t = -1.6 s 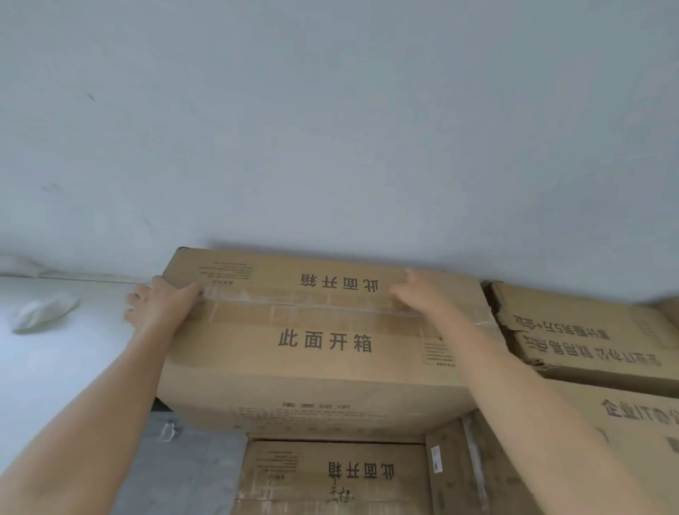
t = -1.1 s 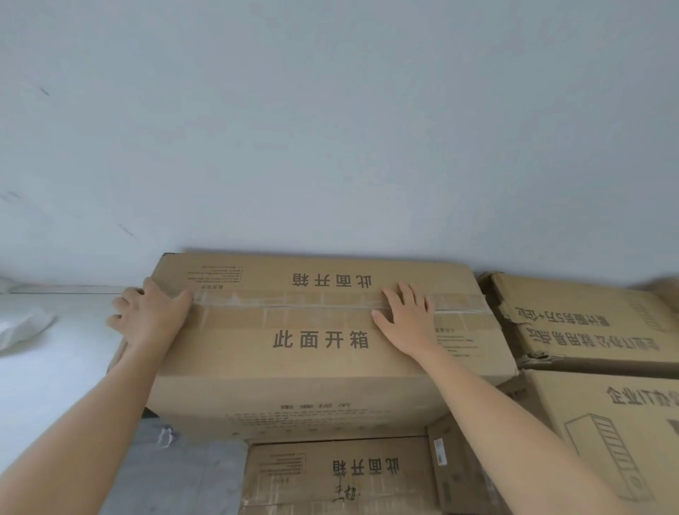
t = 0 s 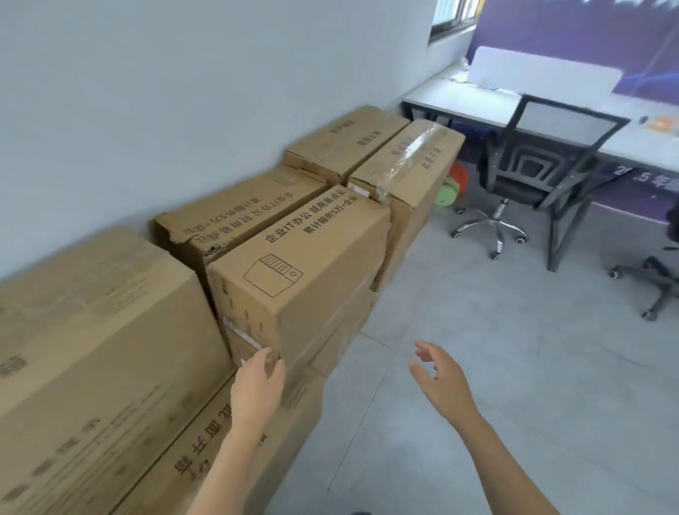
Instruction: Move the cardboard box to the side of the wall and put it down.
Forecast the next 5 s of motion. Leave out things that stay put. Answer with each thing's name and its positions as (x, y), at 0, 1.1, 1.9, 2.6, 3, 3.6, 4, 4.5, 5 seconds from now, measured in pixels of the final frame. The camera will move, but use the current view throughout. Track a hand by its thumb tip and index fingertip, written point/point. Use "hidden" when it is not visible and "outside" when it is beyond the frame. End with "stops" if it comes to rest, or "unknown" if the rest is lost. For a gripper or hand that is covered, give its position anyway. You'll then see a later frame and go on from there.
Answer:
left hand: (280, 359)/(270, 346) outside outside outside outside unknown
right hand: (408, 362)/(410, 341) outside outside outside unknown

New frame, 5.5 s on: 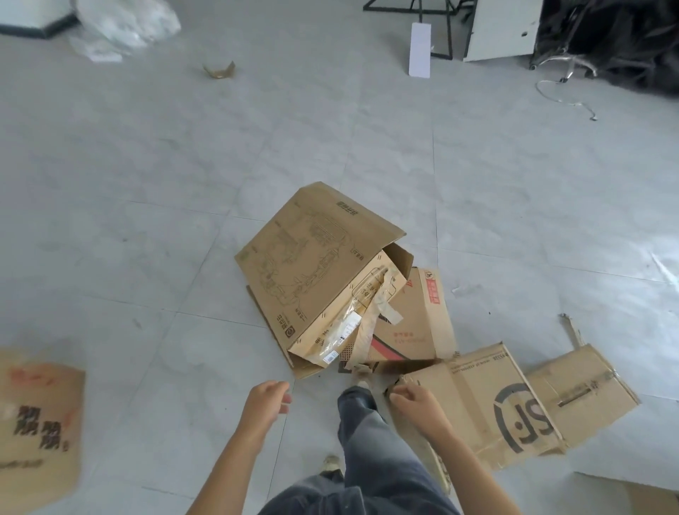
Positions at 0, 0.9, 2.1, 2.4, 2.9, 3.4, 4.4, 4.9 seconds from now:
narrow cardboard box with loose flaps printed 非开箱面: (320, 274) (318, 265) (264, 269) (252, 283) (254, 283) (260, 295) (193, 226) outside
left hand: (284, 385)/(291, 392) (326, 219)/(324, 218) (248, 199)/(237, 192) (244, 205)/(235, 200) (241, 224)/(228, 214) (214, 216)/(198, 211) (18, 171)/outside unknown
right hand: (390, 397)/(389, 394) (398, 238)/(395, 243) (305, 254)/(299, 262) (317, 274)/(321, 281) (330, 243)/(354, 250) (334, 258)/(341, 271) (291, 133)/(306, 146) outside/(18, 141)

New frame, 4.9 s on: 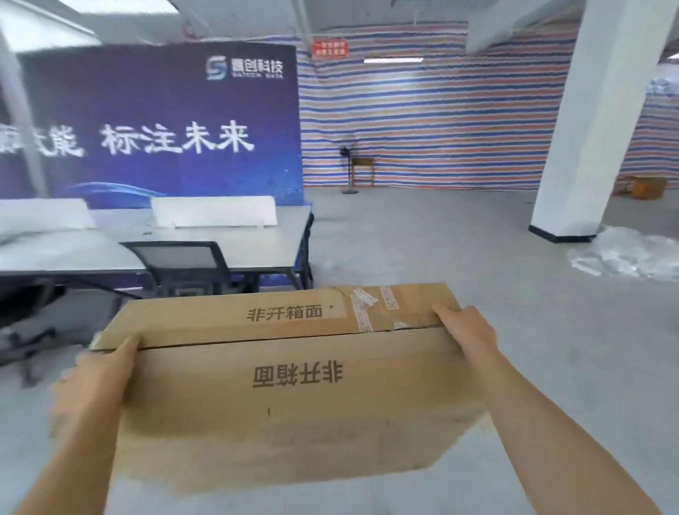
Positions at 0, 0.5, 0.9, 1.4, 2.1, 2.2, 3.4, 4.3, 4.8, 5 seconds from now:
narrow cardboard box with loose flaps printed 非开箱面: (292, 377) (34, 494) (34, 482) outside outside outside hidden hidden hidden hidden
left hand: (143, 331)/(106, 361) outside outside unknown
right hand: (439, 304)/(459, 314) (208, 325)/(229, 329) (162, 306)/(186, 310) (108, 342)/(130, 349) outside outside outside outside unknown

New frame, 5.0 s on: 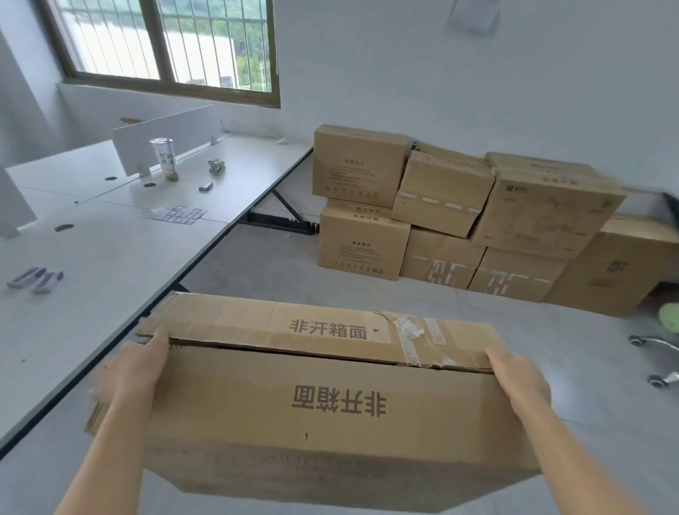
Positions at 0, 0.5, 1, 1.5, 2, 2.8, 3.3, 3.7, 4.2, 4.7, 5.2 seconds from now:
narrow cardboard box with loose flaps printed 非开箱面: (324, 398) (327, 266) (333, 214) (340, 173) (344, 147) (348, 141) (350, 146) (348, 150) (346, 146) (348, 144) (380, 143)
left hand: (159, 329)/(131, 353) (221, 228)/(201, 244) (261, 191)/(247, 204) (285, 149)/(276, 159) (296, 126)/(283, 136) (306, 124)/(297, 133) (314, 128)/(304, 138) (314, 134)/(303, 139) (314, 131)/(306, 131) (350, 131)/(347, 135) (415, 149)/(415, 148)
right hand: (493, 349)/(505, 370) (428, 235)/(436, 253) (417, 196)/(424, 208) (414, 165)/(420, 175) (407, 144)/(410, 153) (401, 133)/(403, 140) (401, 145)/(405, 149) (399, 147)/(407, 153) (402, 142)/(411, 147) (405, 144)/(412, 146) (434, 171)/(443, 176)

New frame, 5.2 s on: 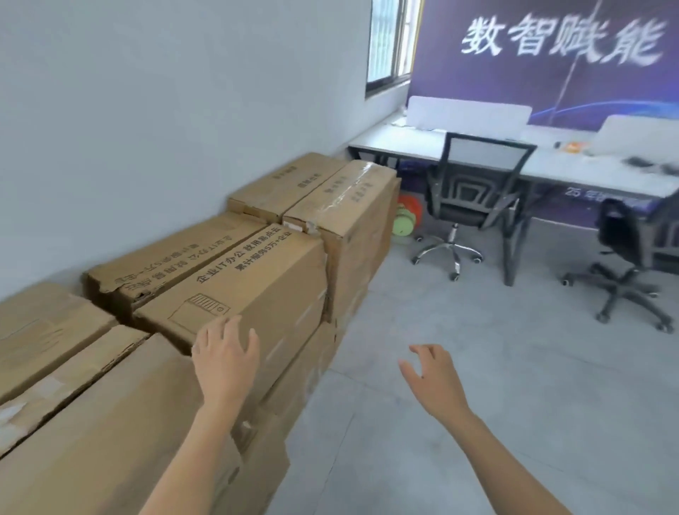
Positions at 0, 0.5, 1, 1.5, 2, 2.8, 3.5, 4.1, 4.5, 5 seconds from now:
left hand: (247, 338)/(235, 331) (537, 374)/(528, 365) outside outside outside outside unknown
right hand: (401, 356)/(410, 342) outside outside outside outside unknown

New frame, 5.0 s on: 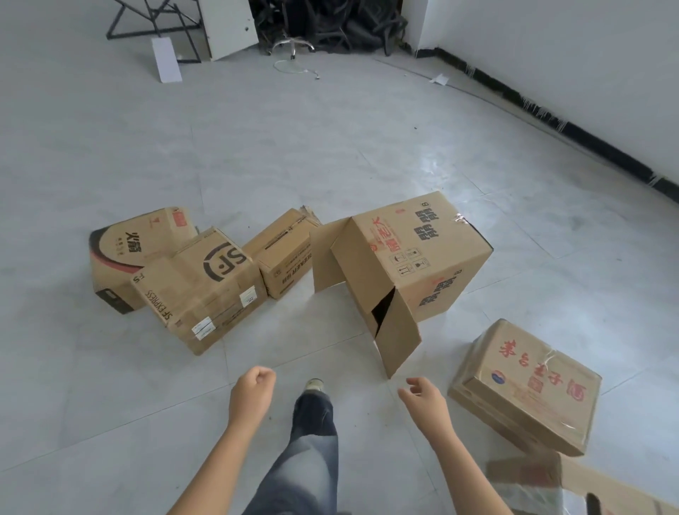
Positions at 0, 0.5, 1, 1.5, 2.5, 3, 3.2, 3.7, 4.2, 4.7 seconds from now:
open cardboard box with black and red characters: (403, 271) (403, 271) (403, 271) (403, 263) (411, 276) (397, 279) (383, 285) (377, 294) (382, 261) (345, 223)
left hand: (271, 374)/(275, 379) (308, 239)/(312, 244) (344, 217)/(346, 221) (330, 213)/(329, 216) (327, 229)/(323, 232) (347, 191)/(346, 193) (359, 176)/(356, 178) (361, 192)/(358, 195) (362, 136)/(355, 136) (262, 155)/(251, 161)
right hand: (402, 388)/(408, 376) (401, 283)/(408, 282) (421, 278)/(429, 281) (407, 284)/(413, 289) (404, 306)/(403, 307) (424, 275)/(424, 277) (440, 266)/(436, 268) (422, 266)/(420, 271) (466, 189)/(462, 194) (411, 106)/(403, 109)

